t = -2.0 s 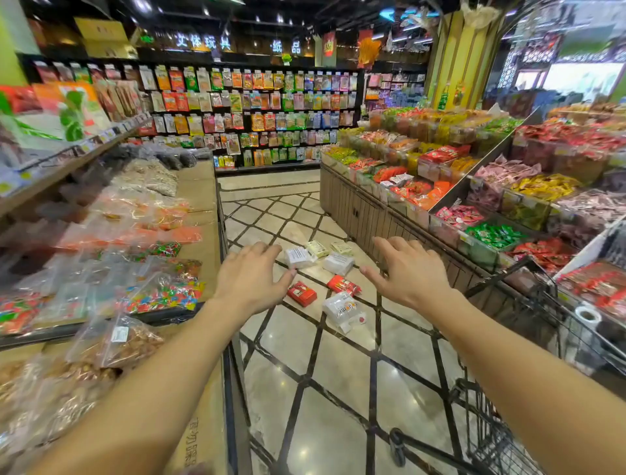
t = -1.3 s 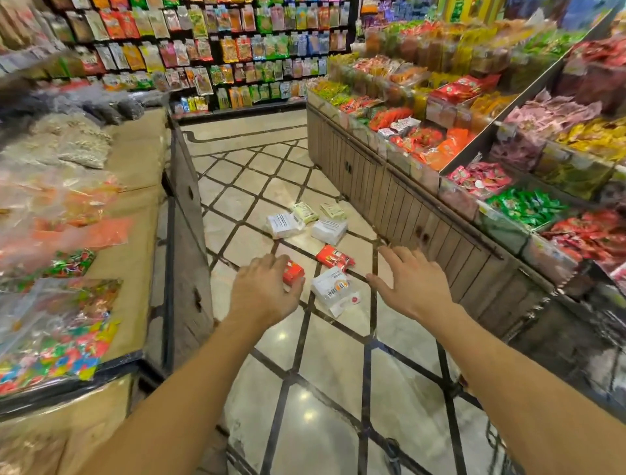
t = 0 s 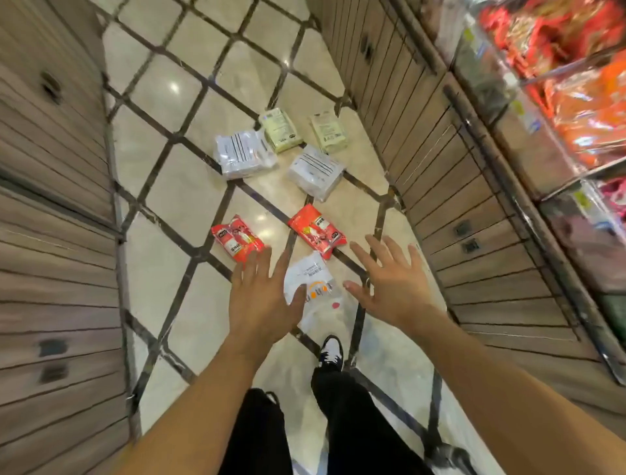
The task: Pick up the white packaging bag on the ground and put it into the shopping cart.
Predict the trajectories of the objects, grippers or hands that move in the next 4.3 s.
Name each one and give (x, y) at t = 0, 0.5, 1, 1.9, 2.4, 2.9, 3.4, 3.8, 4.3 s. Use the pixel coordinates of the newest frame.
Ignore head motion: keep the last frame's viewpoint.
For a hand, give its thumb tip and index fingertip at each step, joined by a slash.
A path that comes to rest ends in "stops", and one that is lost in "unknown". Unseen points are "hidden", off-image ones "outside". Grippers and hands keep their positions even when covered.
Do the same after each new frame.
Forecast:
white plastic bowl bag with orange home logo: (313, 284) (313, 284) (305, 287) (362, 161) hidden hidden hidden hidden hidden
left hand: (303, 284)/(283, 253) (292, 288)/(281, 282) (293, 284)/(273, 283) (344, 156)/(296, 106) unknown
right hand: (345, 279)/(354, 246) (315, 279)/(321, 261) (309, 274)/(319, 256) (407, 160)/(457, 120) unknown

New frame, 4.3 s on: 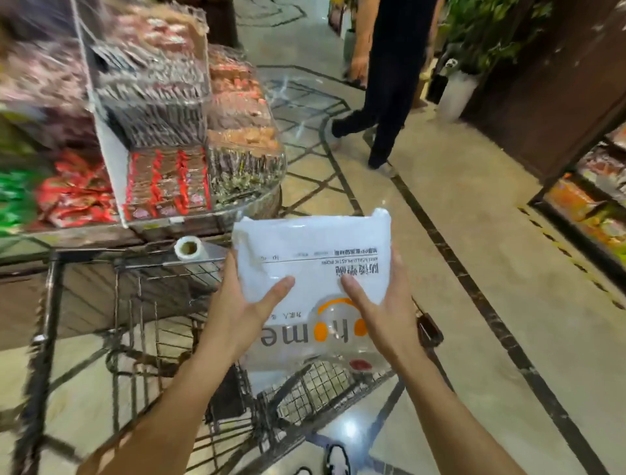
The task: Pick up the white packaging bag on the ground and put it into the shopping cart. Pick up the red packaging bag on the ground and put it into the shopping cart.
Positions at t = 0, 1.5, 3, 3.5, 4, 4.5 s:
white plastic bowl bag with orange home logo: (313, 292) (283, 354) stops
left hand: (294, 278)/(242, 236) (252, 303)/(238, 295) unknown
right hand: (345, 275)/(384, 240) (274, 292)/(281, 278) unknown

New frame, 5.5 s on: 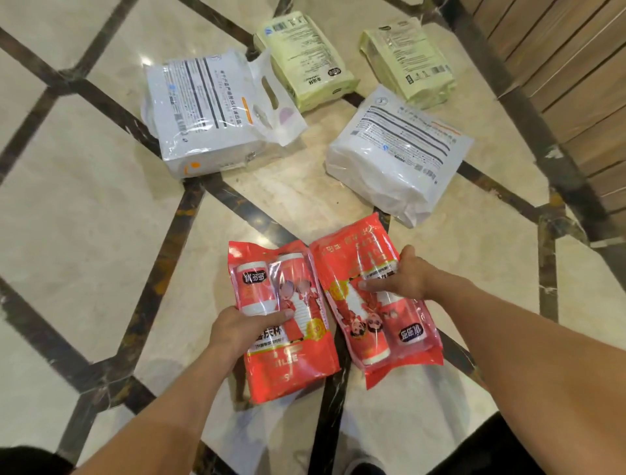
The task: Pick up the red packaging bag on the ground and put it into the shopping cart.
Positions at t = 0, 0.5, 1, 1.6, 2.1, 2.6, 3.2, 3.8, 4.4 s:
red pack of paper cups: (283, 319) (276, 283) hidden hidden hidden hidden hidden hidden hidden
red pack of paper cups: (375, 297) (378, 269) hidden hidden hidden hidden hidden hidden hidden
left hand: (293, 317)/(270, 312) (287, 268)/(255, 263) unknown
right hand: (358, 287)/(397, 260) (349, 245)/(384, 227) unknown

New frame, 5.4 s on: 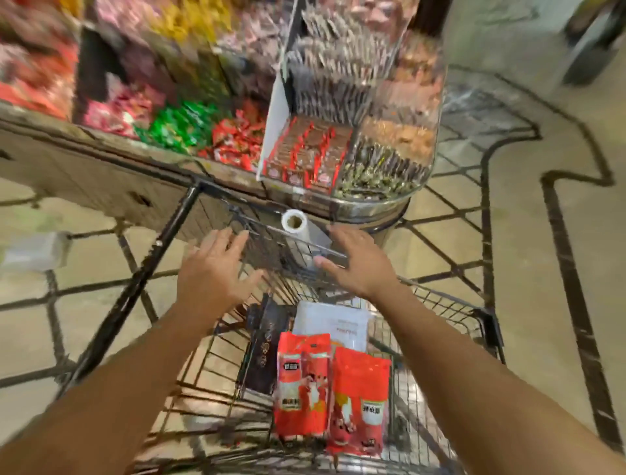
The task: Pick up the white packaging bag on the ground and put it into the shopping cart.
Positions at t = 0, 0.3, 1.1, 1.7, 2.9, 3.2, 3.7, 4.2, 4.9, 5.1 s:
left hand: (266, 265)/(245, 225) outside unknown
right hand: (314, 254)/(330, 227) (71, 195)/(136, 137) outside outside outside outside outside outside outside outside

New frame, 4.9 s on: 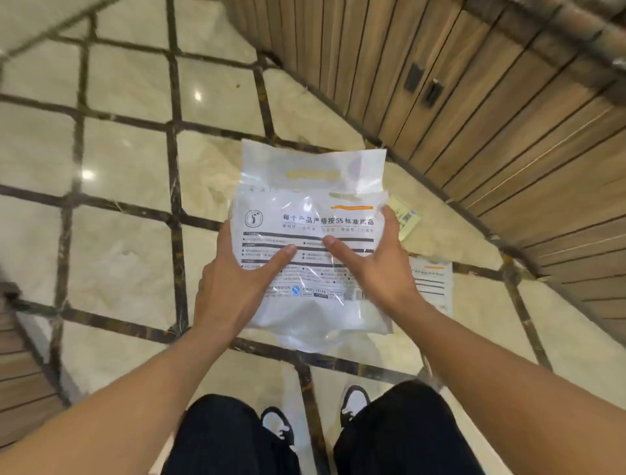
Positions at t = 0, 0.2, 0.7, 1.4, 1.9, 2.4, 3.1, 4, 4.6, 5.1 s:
white handled bag with dark stripes: (309, 245) (407, 85) hidden hidden hidden hidden hidden hidden hidden hidden
left hand: (294, 247)/(250, 216) (385, 22)/outside unknown
right hand: (323, 235)/(380, 202) outside unknown

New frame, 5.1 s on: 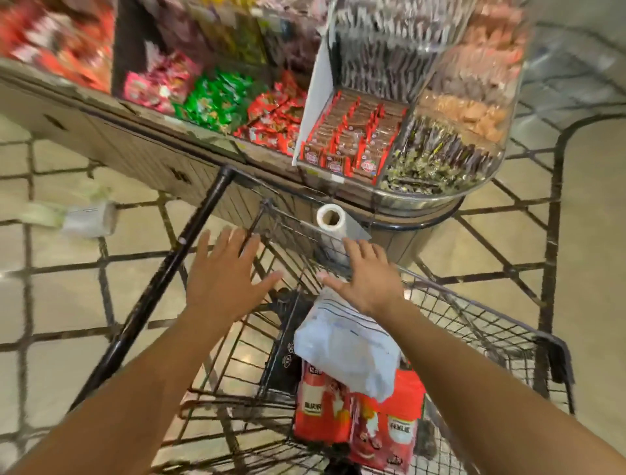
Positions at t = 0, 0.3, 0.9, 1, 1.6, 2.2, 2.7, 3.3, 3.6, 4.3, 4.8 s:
left hand: (282, 265)/(253, 233) (7, 301)/outside outside outside outside outside outside outside outside/(2, 185) (72, 207)/(70, 217) (71, 206)/(74, 215)
right hand: (316, 271)/(344, 236) (126, 269)/(175, 196) outside outside outside outside outside outside (12, 171)/(34, 165) (87, 206)/(114, 203) (87, 208)/(100, 207)

